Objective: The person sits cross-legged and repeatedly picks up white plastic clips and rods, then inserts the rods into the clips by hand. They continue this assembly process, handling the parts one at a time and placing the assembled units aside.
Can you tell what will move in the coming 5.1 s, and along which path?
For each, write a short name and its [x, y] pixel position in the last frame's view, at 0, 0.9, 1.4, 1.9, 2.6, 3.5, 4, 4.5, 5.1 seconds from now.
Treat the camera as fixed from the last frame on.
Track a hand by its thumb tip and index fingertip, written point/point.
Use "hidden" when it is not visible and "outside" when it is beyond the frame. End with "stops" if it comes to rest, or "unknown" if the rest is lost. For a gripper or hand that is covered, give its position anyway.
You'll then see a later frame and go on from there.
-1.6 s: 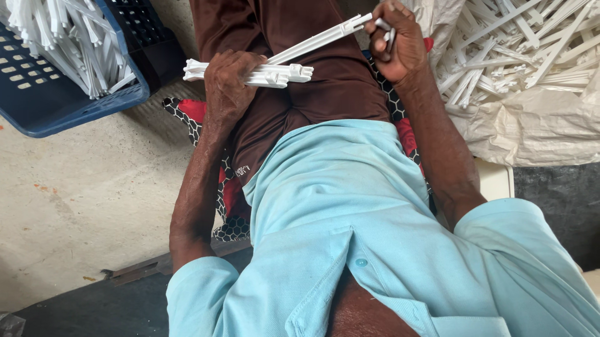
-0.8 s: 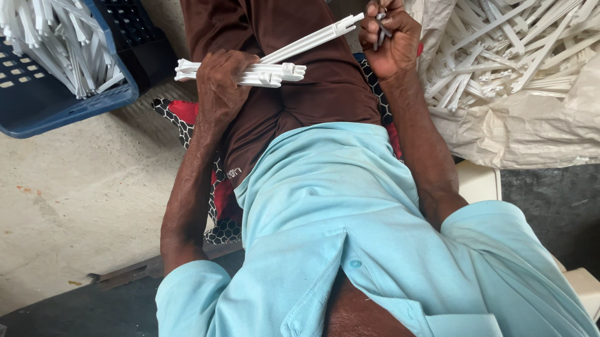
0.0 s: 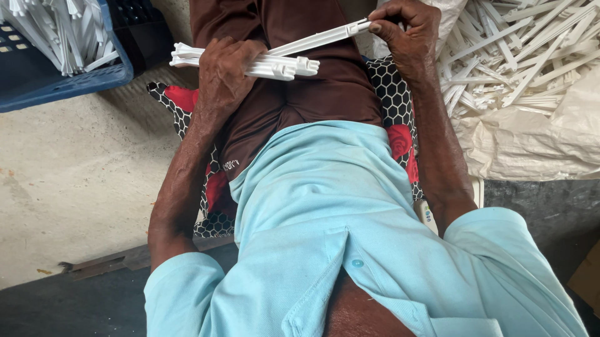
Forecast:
bundle of white plastic clips: [264, 64] [262, 67] [263, 70] [267, 72] [270, 74] [271, 75] stops
small white plastic rods: [369, 24] [365, 28] [373, 26] [373, 28] [375, 31] stops
left hand: [268, 59]/[259, 50] [263, 57]/[259, 52] [264, 59]/[261, 53] [264, 61]/[262, 56] [268, 67]/[263, 61] [269, 66]/[264, 61] stops
right hand: [367, 25]/[373, 14] [374, 31]/[375, 27] [379, 29]/[380, 33] [384, 26]/[385, 42] [387, 32]/[386, 37] [385, 28]/[386, 47] [383, 31]/[390, 47] [383, 35]/[391, 46] [379, 35]/[388, 42]

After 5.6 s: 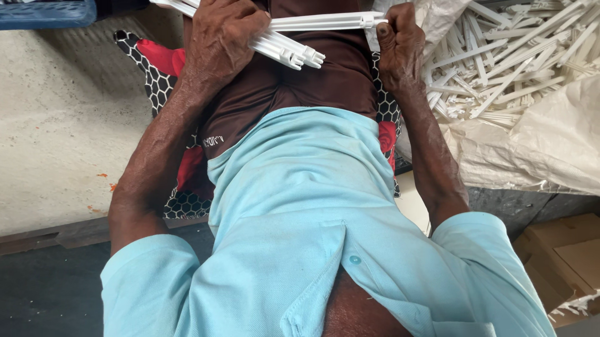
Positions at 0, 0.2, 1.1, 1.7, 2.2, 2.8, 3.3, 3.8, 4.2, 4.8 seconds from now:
few long white plastic clips: hidden hidden hidden hidden hidden hidden outside [268, 8] [269, 14] [261, 10]
small white plastic rods: [381, 21] [374, 25] [372, 27] [376, 22] [373, 26] [380, 34] [393, 25] [382, 22] [378, 20] [373, 15]
right hand: [384, 25]/[389, 27] [383, 15]/[388, 34] [382, 8]/[389, 37] [383, 18]/[390, 25] [385, 4]/[391, 33] [386, 19]/[386, 13] [400, 13]/[408, 3] [387, 8]/outside [393, 9]/[386, 4] [368, 13]/[375, 7]

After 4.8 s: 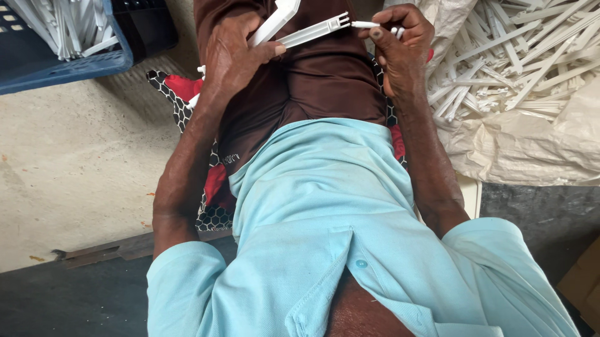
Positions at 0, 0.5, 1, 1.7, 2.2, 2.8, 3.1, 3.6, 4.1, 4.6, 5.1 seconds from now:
few long white plastic clips: [272, 39] [273, 35] [274, 38] [273, 39] [275, 38] [276, 39] [275, 38] [278, 36] [276, 22] [270, 27] [273, 24]
small white plastic rods: [379, 27] [366, 19] [353, 22] [353, 27] [354, 28] [373, 29] [393, 37] [362, 20] [360, 4] outside outside
left hand: [282, 45]/[263, 46] [287, 47]/[270, 44] [289, 51]/[273, 42] [290, 51]/[268, 50] [289, 51]/[268, 51] [288, 50]/[263, 55] [290, 50]/[264, 51] [291, 47]/[264, 39] [287, 39]/[273, 18] [286, 44]/[272, 23] [291, 37]/outside
right hand: [373, 26]/[380, 19] [359, 18]/[364, 13] [358, 17]/[362, 25] [361, 19]/[365, 32] [361, 25]/[364, 29] [384, 4]/[372, 28] outside/[398, 26] [366, 17]/[367, 18] outside/[369, 6] outside/[371, 15] outside

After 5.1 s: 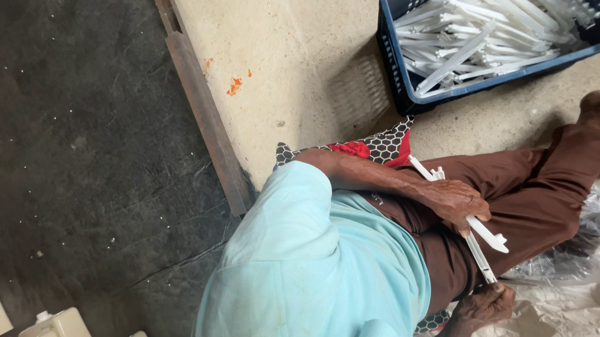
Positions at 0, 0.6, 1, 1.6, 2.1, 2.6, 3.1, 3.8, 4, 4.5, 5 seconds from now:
few long white plastic clips: [469, 223] [457, 230] [454, 229] [452, 228] [449, 226] [448, 225] [448, 225] [447, 225] [448, 225] [444, 224] [442, 223]
small white plastic rods: [492, 281] [471, 283] [471, 288] [474, 291] [472, 288] [471, 287] [472, 287] [474, 287] [474, 288] hidden hidden
left hand: [465, 239]/[486, 222] [453, 242]/[449, 217] [451, 242]/[448, 218] [447, 239]/[444, 218] [445, 238]/[445, 218] [444, 238]/[449, 220] [443, 237]/[453, 220] [441, 237]/[450, 218] [444, 238]/[449, 217] [439, 237]/[446, 216] [441, 237]/[437, 212]
right hand: [497, 281]/[487, 287] [480, 291]/[466, 294] [481, 300]/[470, 295] [482, 298]/[469, 295] [482, 297]/[468, 296] [481, 296]/[467, 295] [478, 286]/[459, 296] [476, 286]/[457, 294] [486, 297]/[469, 298] [481, 289]/[459, 293] [470, 286]/[462, 296]

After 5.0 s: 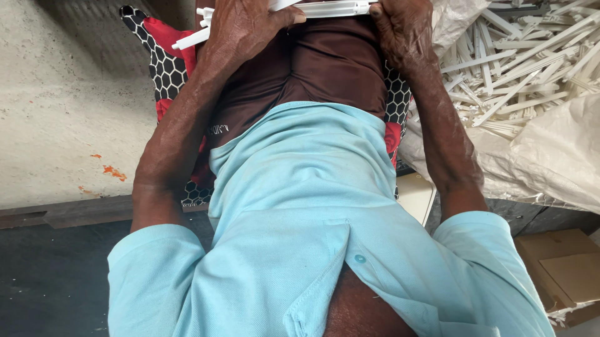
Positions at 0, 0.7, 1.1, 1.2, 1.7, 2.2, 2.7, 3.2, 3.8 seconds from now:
long white plastic clip: hidden hidden hidden hidden hidden hidden hidden outside [301, 6]
small white plastic rods: hidden hidden hidden hidden hidden hidden [403, 33] [413, 23] [400, 22]
right hand: [372, 5]/[383, 17] [378, 8]/[376, 6] outside/[386, 26] outside/[389, 26] outside/[379, 22] outside/[379, 26] [412, 12]/[416, 4] [417, 11]/outside [416, 5]/outside

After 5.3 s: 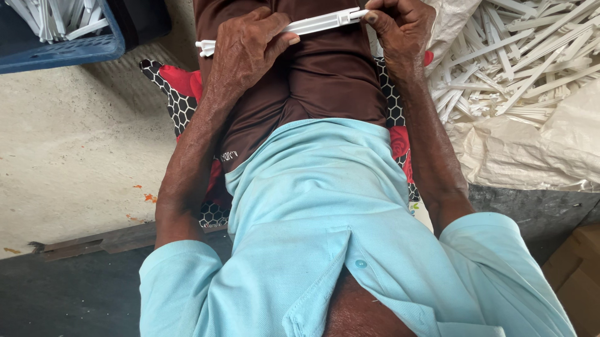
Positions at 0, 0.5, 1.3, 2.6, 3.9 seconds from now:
small white plastic rods: [360, 14] [357, 18] [362, 12] [367, 8] [375, 2]
right hand: [367, 13]/[370, 9] [365, 10]/[368, 21] [374, 6]/[373, 18] [382, 6]/[379, 8] outside/[388, 11]

